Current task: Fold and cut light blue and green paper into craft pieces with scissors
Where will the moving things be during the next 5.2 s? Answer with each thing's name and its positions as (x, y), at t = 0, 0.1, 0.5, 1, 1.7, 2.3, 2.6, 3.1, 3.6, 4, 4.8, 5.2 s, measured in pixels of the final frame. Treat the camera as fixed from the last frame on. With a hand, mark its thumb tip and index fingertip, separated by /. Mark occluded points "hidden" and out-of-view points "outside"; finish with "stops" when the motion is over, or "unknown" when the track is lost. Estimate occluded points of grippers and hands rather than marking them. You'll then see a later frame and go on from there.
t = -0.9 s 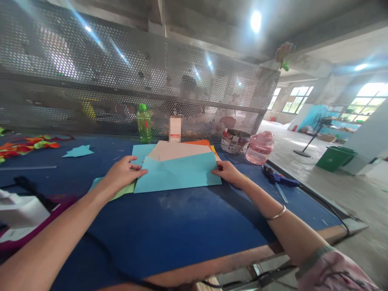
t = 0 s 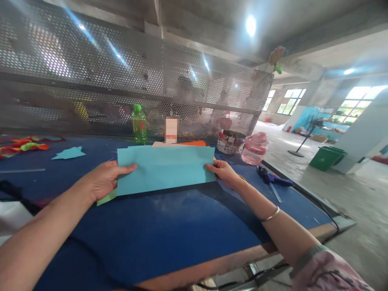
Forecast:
light blue paper sheet: (167, 168) (167, 168) (171, 166) (170, 166) (167, 164) (168, 178) (168, 179) (169, 177) (168, 179) stops
left hand: (142, 169)/(139, 164) (142, 169)/(139, 164) (144, 170)/(141, 166) (144, 169)/(143, 166) (143, 169)/(140, 164) (149, 180)/(145, 175) (148, 180)/(144, 177) (173, 193)/(181, 176) (178, 208)/(188, 192) (178, 210)/(188, 193) unknown
right hand: (205, 166)/(205, 167) (206, 165)/(205, 167) (207, 163)/(207, 167) (207, 163)/(207, 166) (207, 162)/(211, 150) (198, 185)/(199, 169) (200, 182)/(204, 181) (200, 181)/(200, 178) (199, 181)/(200, 178) (200, 181)/(200, 179) (190, 190)/(193, 172) (192, 193)/(193, 171)

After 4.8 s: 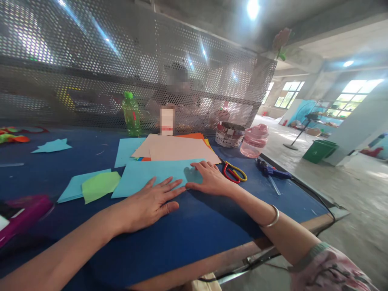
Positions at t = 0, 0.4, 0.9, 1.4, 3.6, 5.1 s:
light blue paper sheet: (161, 173) (161, 173) (164, 173) (164, 173) (162, 178) (164, 165)
right hand: (187, 185)/(191, 166) (189, 188)/(191, 165) (204, 188)/(198, 163) (213, 187)/(203, 162) (191, 181)/(194, 170) (201, 165)/(199, 162)

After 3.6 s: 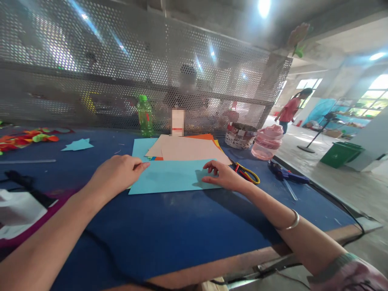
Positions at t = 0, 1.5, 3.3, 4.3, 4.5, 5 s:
light blue paper sheet: (175, 176) (177, 164) (180, 172) stops
left hand: (150, 164)/(143, 177) (141, 154)/(144, 157) (149, 177)/(139, 183) (148, 175)/(147, 178) (146, 175)/(147, 177) (149, 185)/(171, 176)
right hand: (203, 180)/(205, 170) (213, 165)/(210, 162) (213, 168)/(223, 174) (211, 170)/(215, 170) stops

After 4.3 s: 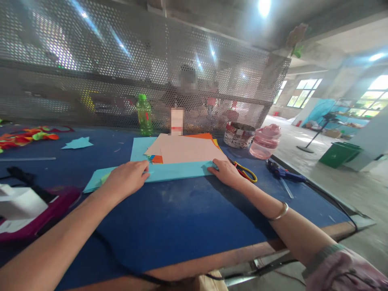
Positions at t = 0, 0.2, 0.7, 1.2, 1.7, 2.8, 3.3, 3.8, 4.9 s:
left hand: (147, 172)/(146, 175) (145, 173)/(146, 174) (147, 183)/(169, 174) (176, 197)/(176, 177) (178, 196)/(177, 176) unknown
right hand: (209, 168)/(213, 169) (209, 168)/(213, 169) (209, 168)/(213, 169) (210, 168)/(213, 169) (210, 168)/(213, 169) (206, 171)/(195, 166) (199, 182)/(185, 180) (213, 178)/(210, 179) (222, 176)/(221, 178)

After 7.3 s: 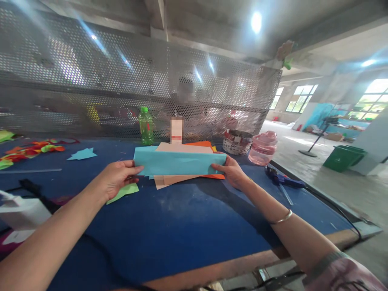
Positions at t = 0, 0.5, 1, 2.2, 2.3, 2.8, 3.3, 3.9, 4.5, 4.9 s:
light blue paper sheet: (180, 162) (177, 162) (141, 161) (145, 154) (147, 155) (160, 161) (152, 160) (128, 149) (131, 149) (125, 149)
scissors with red and yellow handles: (238, 175) (238, 175) (238, 175) (238, 175) (238, 175) (238, 175) (238, 175) (237, 175) (224, 157) (183, 192)
right hand: (212, 165)/(214, 154) (213, 164)/(214, 155) (205, 171)/(206, 169) (199, 177)/(200, 179) (199, 177)/(200, 179) (201, 176)/(204, 179) (196, 183)/(198, 183) (243, 182)/(240, 175) (221, 166)/(216, 155) (187, 210)/(182, 191)

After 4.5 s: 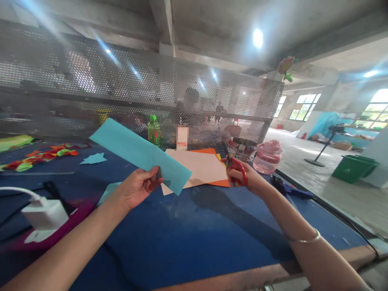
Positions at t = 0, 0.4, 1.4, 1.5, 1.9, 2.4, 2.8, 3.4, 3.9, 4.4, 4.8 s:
scissors with red and yellow handles: (232, 165) (196, 198) (204, 193) (203, 194) (204, 196) (207, 194) (206, 195) (206, 195) (204, 197) (203, 199) (202, 200)
left hand: (158, 171)/(158, 169) (154, 171)/(152, 166) (155, 171)/(150, 166) (155, 170)/(150, 166) (155, 171)/(150, 168) (159, 172)/(156, 171) (165, 174)/(163, 172) (165, 174)/(163, 174) (164, 173)/(164, 173) (166, 174)/(167, 174) (166, 175)/(168, 174)
right hand: (228, 173)/(222, 162) (198, 216)/(191, 197) (211, 191)/(199, 202) (210, 192)/(199, 204) (210, 194)/(197, 209) (212, 191)/(200, 203) (211, 196)/(197, 206) (212, 195)/(200, 204) (205, 200)/(197, 206) (208, 206)/(197, 209) (207, 206)/(198, 211)

